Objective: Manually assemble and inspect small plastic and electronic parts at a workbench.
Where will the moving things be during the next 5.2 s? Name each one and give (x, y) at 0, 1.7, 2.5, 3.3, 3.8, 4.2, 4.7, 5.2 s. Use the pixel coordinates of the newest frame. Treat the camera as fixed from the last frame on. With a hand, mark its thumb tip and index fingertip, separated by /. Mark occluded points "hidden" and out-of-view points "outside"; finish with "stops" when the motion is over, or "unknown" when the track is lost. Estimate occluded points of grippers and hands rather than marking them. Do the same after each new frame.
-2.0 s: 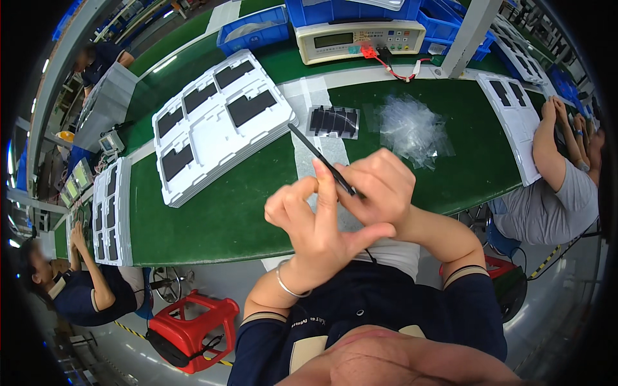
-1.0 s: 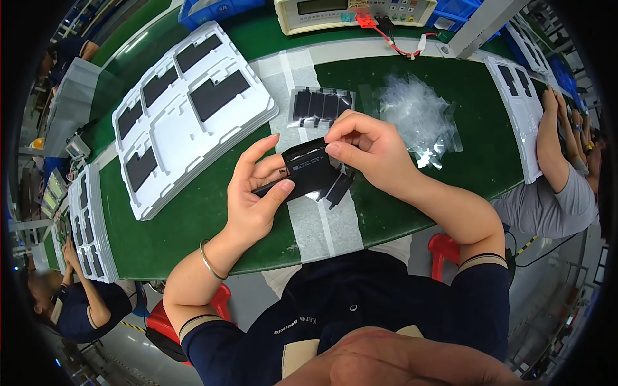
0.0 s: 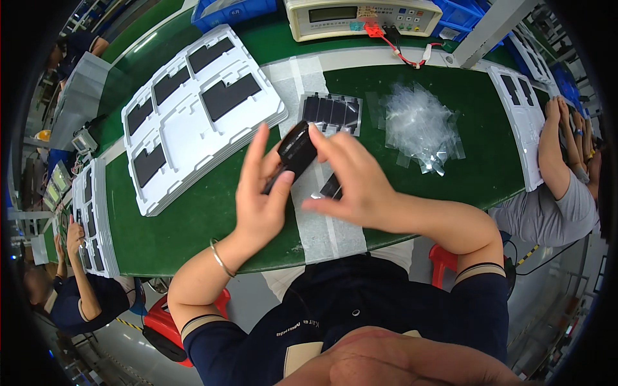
black L-shaped battery: (293, 157) (308, 184) (313, 177) (317, 176) (314, 173) (313, 173) (321, 184) (325, 193)
left hand: (290, 176)/(264, 128) (305, 187)/(311, 173) (291, 172)/(305, 165) (294, 184)/(300, 172) (285, 176)/(294, 166) (289, 174)/(298, 165) (303, 186)/(307, 176) (309, 186)/(317, 177)
right hand: (309, 197)/(313, 131) (335, 178)/(320, 159) (334, 168)/(338, 144) (336, 158)/(340, 158) (343, 136)/(341, 153) (339, 145)/(340, 150) (333, 164)/(334, 162) (329, 169)/(343, 169)

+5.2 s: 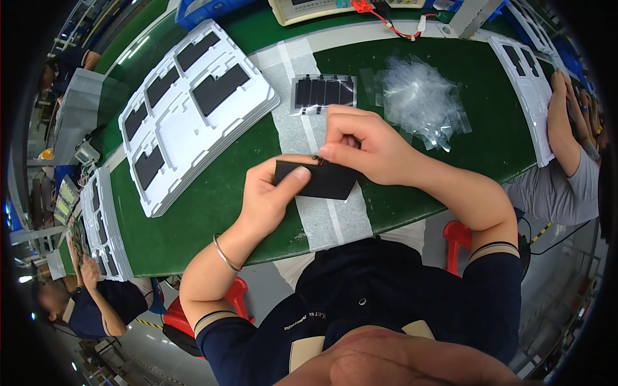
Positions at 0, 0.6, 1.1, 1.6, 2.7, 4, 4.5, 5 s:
black L-shaped battery: (319, 179) (168, 119) (183, 124) (179, 128) stops
small clear sheet with black stickers: (339, 175) (334, 173) (311, 216) (317, 191) (315, 193) (327, 176) stops
left hand: (306, 172)/(314, 161) (171, 131)/(165, 125) (186, 132)/(186, 121) (311, 183)/(326, 169) (321, 195)/(320, 191) (288, 160)/(291, 158) (284, 158)/(287, 154) (121, 163)/(122, 150)
right hand: (324, 152)/(340, 151) (368, 224)/(331, 188) (345, 249)/(315, 247) (336, 219)/(321, 223) (329, 181)/(306, 165) (401, 81)/(379, 76) (394, 70)/(380, 56) (407, 60)/(390, 43)

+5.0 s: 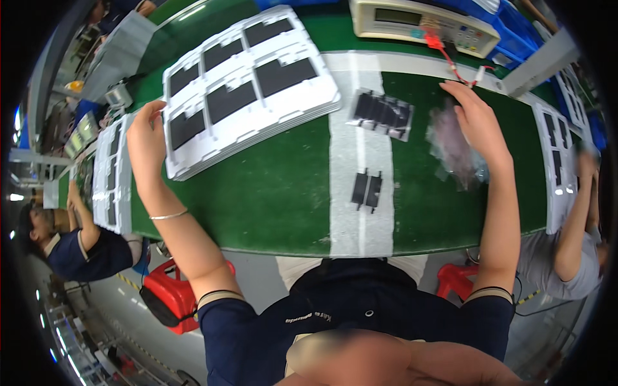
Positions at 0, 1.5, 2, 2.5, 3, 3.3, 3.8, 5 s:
black L-shaped battery: (186, 128) (363, 149) (381, 196) (370, 209) (373, 186) (371, 187) (413, 161) (409, 221)
left hand: (160, 116)/(164, 104) (349, 146)/(359, 148) (367, 179)/(371, 196) (368, 190)/(357, 201) (359, 178)/(375, 181) (359, 181)/(374, 182) (348, 217)/(365, 195) (341, 229)/(362, 205)
right hand: (460, 104)/(450, 84) (386, 154)/(389, 145) (384, 159)/(383, 165) (375, 176)/(386, 179) (395, 171)/(383, 142) (390, 184)/(378, 151) (428, 175)/(431, 164) (414, 249)/(395, 194)

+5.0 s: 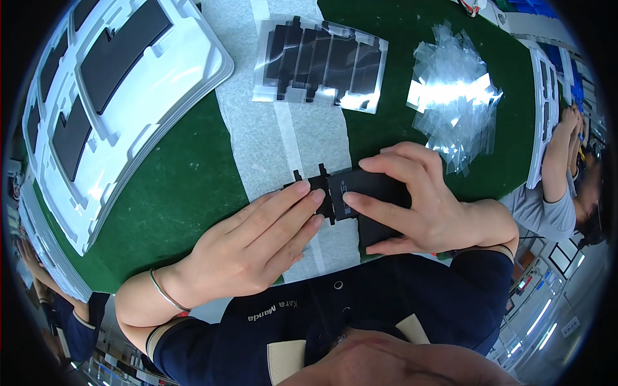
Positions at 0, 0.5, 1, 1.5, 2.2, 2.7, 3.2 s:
black L-shaped battery: (375, 201) (372, 202) (372, 202) (371, 201) (371, 202) (295, 213) (278, 184)
small clear sheet with black stickers: (311, 195) (313, 197) (314, 197) (315, 195) (319, 194) (284, 129) (359, 170)
left hand: (288, 248)/(309, 218) (288, 249)/(311, 219) (288, 250)/(311, 220) (286, 249)/(309, 219) (286, 231)/(309, 215) (294, 242)/(189, 98) (270, 193)/(225, 117)
right hand: (386, 245)/(357, 198) (383, 248)/(350, 199) (383, 248)/(351, 199) (375, 249)/(355, 198) (383, 227)/(362, 187) (346, 197)/(349, 175) (386, 207)/(393, 198)

